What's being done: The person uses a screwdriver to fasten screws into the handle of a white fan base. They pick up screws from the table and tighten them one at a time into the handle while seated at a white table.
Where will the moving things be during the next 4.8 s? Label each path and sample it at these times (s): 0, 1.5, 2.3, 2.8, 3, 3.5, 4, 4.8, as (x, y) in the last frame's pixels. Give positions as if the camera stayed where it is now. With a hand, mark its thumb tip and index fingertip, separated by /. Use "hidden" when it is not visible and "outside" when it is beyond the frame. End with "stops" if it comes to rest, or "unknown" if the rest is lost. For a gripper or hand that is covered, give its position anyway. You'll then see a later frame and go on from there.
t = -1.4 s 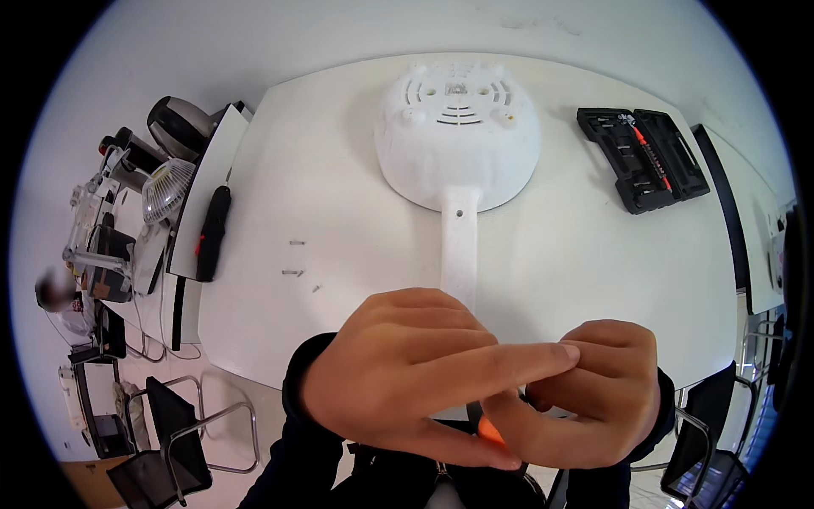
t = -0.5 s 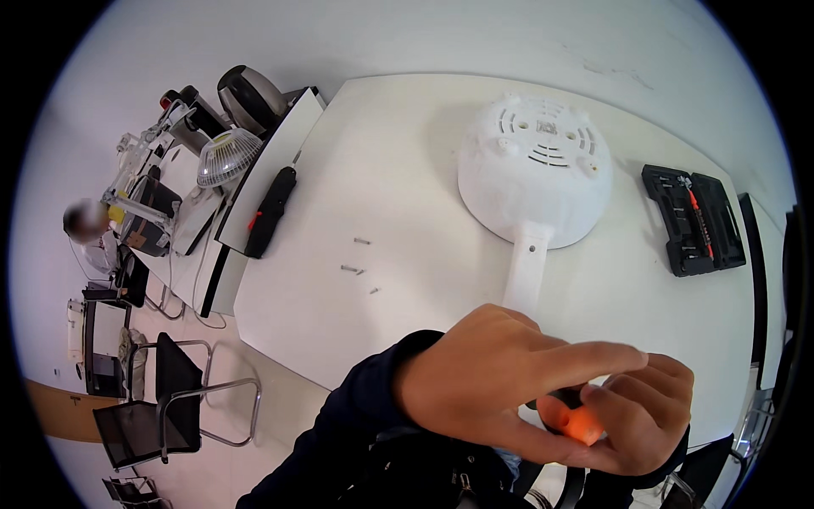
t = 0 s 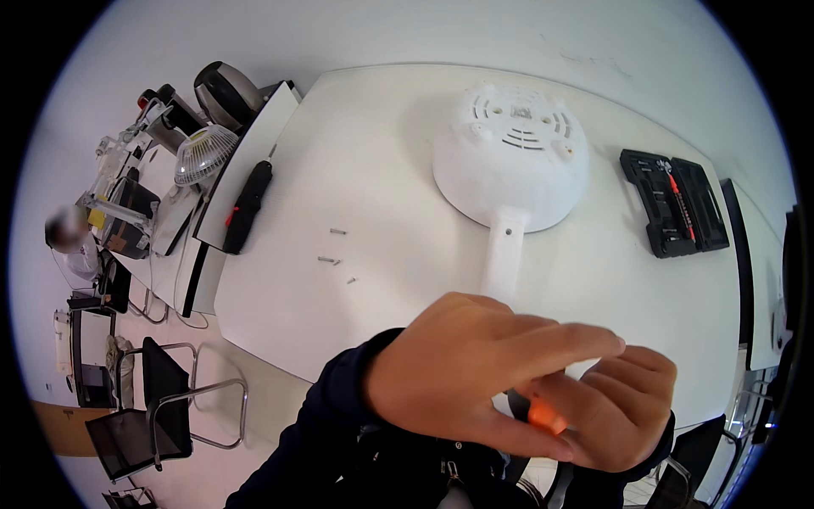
orange and black screwdriver: (537, 410) (593, 377) (564, 387) (571, 392) (555, 407) (553, 409) (546, 422) (552, 384)
left hand: (565, 448)/(609, 337) (567, 393)/(608, 326) (557, 404)/(613, 267) (560, 360)/(606, 294) (556, 391)/(628, 298) (540, 422)/(569, 356) (510, 433)/(563, 384) (536, 419)/(612, 314)
right hand: (526, 417)/(554, 386) (525, 379)/(616, 373) (526, 411)/(572, 363) (525, 372)/(563, 357) (538, 409)/(555, 383) (518, 430)/(558, 385) (515, 453)/(561, 402) (529, 398)/(566, 363)

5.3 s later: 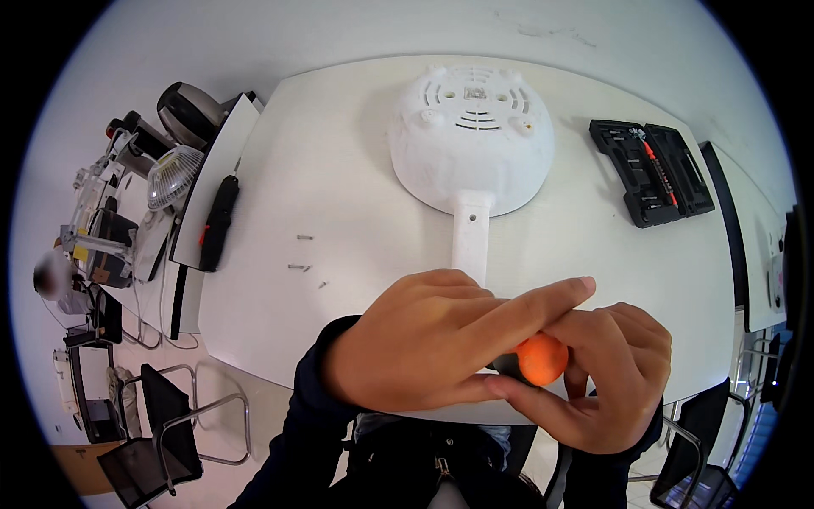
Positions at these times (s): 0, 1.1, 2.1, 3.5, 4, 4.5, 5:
orange and black screwdriver: (528, 361) (496, 374) (555, 351) (551, 373) (537, 369) (551, 375) (533, 403)
left hand: (525, 409)/(576, 280) (498, 408)/(557, 265) (522, 376)/(530, 305) (535, 409)/(555, 281) (525, 401)/(558, 273) (541, 403)/(564, 275) (513, 406)/(573, 318)
right hand: (487, 385)/(550, 340) (487, 400)/(510, 341) (522, 392)/(576, 335) (507, 403)/(559, 329) (502, 393)/(543, 327) (490, 384)/(549, 329) (476, 451)/(538, 347)

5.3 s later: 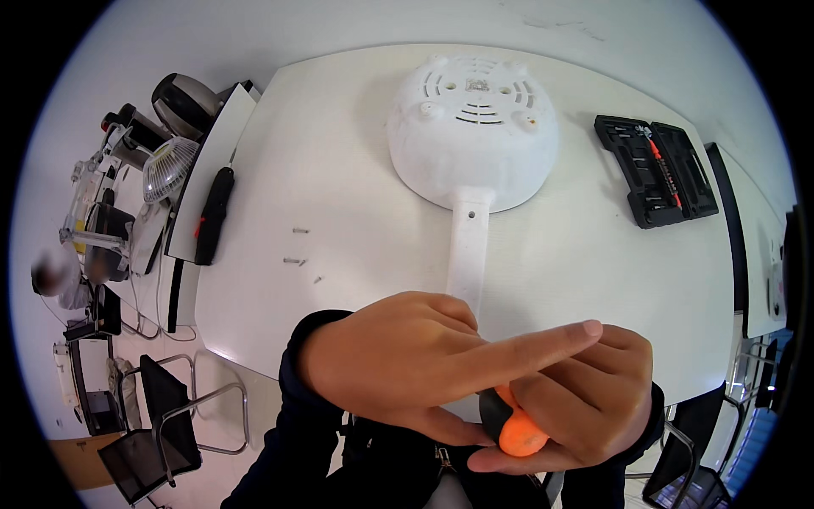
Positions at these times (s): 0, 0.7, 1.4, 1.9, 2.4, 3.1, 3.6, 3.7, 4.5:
orange and black screwdriver: (509, 420) (519, 401) (554, 405) (613, 395) (630, 377) (615, 449) (620, 466) (625, 460) (642, 415)
small silver screw: (318, 279) (318, 279) (318, 279) (319, 278) (396, 313) (447, 403) (449, 417) (452, 416) (434, 412)
left hand: (469, 437)/(561, 327) (480, 428)/(552, 302) (309, 286)/(309, 267) (320, 280)/(316, 277) (376, 304)/(376, 302) (427, 370)/(430, 363) (428, 379)/(429, 374) (430, 379)/(431, 375) (411, 377)/(406, 369)
right hand: (473, 436)/(535, 389) (475, 430)/(531, 362) (512, 437)/(562, 376) (568, 454)/(618, 356) (612, 474)/(640, 325) outside/(680, 401) (650, 487)/(687, 409) (654, 474)/(689, 405) (712, 438)/(699, 357)

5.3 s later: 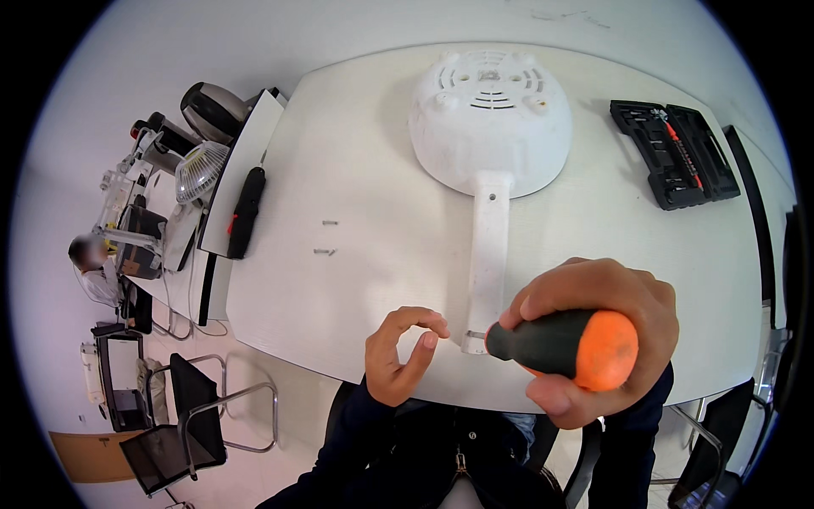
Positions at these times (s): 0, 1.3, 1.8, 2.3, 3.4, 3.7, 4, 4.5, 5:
orange and black screwdriver: (555, 345) (505, 331) (483, 346) (526, 341) (494, 344) (489, 355) (478, 370) (478, 366) (509, 358)
small silver screw: (468, 333) (440, 319) (438, 320) hidden hidden hidden hidden hidden hidden
left hand: (430, 331)/(432, 316) (440, 332)/(442, 320) (433, 338)/(438, 323) (534, 356)/(511, 288) (489, 404)/(495, 292) (481, 397)/(502, 221) (472, 415)/(495, 222) (505, 417)/(536, 248) (510, 387)/(542, 252)
right hand: (506, 396)/(534, 301) (458, 369)/(483, 303) (444, 386)/(457, 316) (466, 368)/(468, 289) (498, 382)/(483, 263) (478, 380)/(505, 319) (487, 386)/(483, 333) (493, 384)/(477, 331) (499, 386)/(502, 313)

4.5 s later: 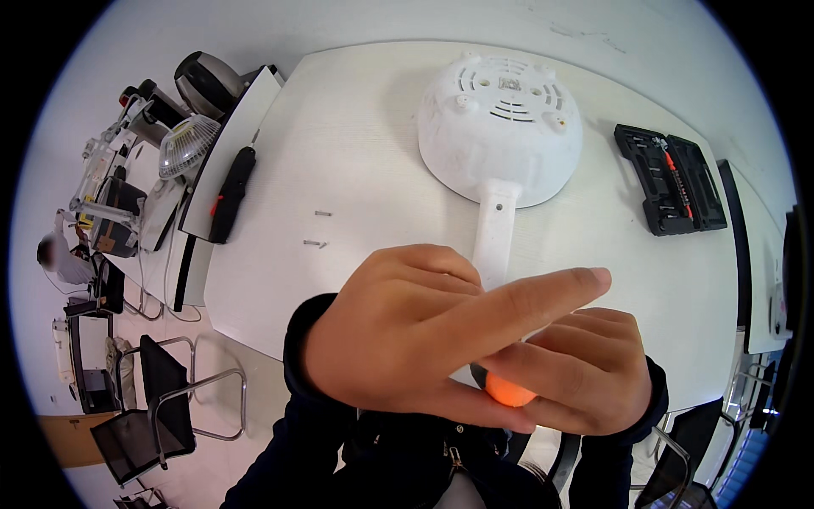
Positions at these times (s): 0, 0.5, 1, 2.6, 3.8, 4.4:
orange and black screwdriver: (502, 384) (530, 376) (523, 403) (543, 417) (504, 372) (500, 367)
left hand: (526, 432)/(576, 278) (526, 403)/(577, 281) (525, 395)/(592, 310) (501, 406)/(558, 323) (526, 408)/(572, 309) (500, 429)/(588, 310)
right hand: (506, 398)/(502, 349) (512, 400)/(529, 334) (518, 406)/(523, 365) (491, 414)/(523, 386) (501, 384)/(498, 350) (497, 391)/(522, 325)

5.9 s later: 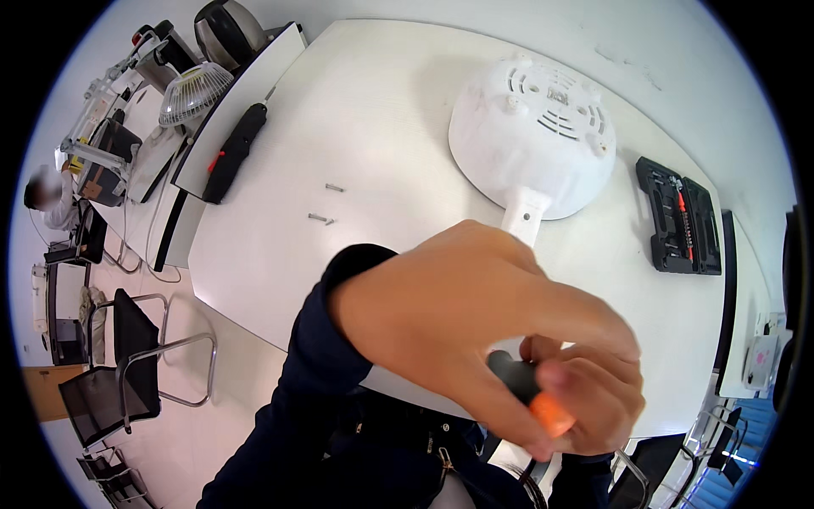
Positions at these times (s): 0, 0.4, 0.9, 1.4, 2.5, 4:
orange and black screwdriver: (530, 392) (543, 363) (531, 381) (546, 386) (566, 390) (559, 381)
left hand: (536, 437)/(613, 342) (525, 442)/(599, 319) (506, 429)/(613, 337) (539, 438)/(626, 336) (566, 429)/(632, 326) (564, 436)/(631, 304)
right hand: (515, 382)/(549, 357) (502, 386)/(568, 325) (504, 391)/(556, 342) (502, 422)/(560, 365) (530, 381)/(578, 351) (534, 407)/(577, 338)

